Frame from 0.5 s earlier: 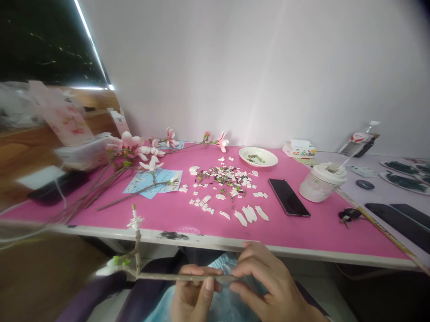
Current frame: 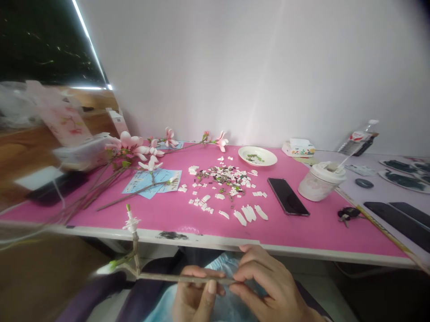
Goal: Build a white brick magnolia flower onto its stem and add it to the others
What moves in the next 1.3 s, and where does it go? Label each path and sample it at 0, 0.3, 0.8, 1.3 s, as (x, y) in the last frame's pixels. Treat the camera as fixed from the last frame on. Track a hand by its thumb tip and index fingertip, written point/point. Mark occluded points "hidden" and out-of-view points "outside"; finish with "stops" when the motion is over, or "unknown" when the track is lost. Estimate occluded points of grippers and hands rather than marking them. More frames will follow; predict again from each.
white brick magnolia stem: (165, 277) (166, 278) (185, 268) (187, 269)
right hand: (235, 274)/(241, 288) (234, 274)/(236, 285) (246, 261)/(246, 268) (247, 259)/(248, 265)

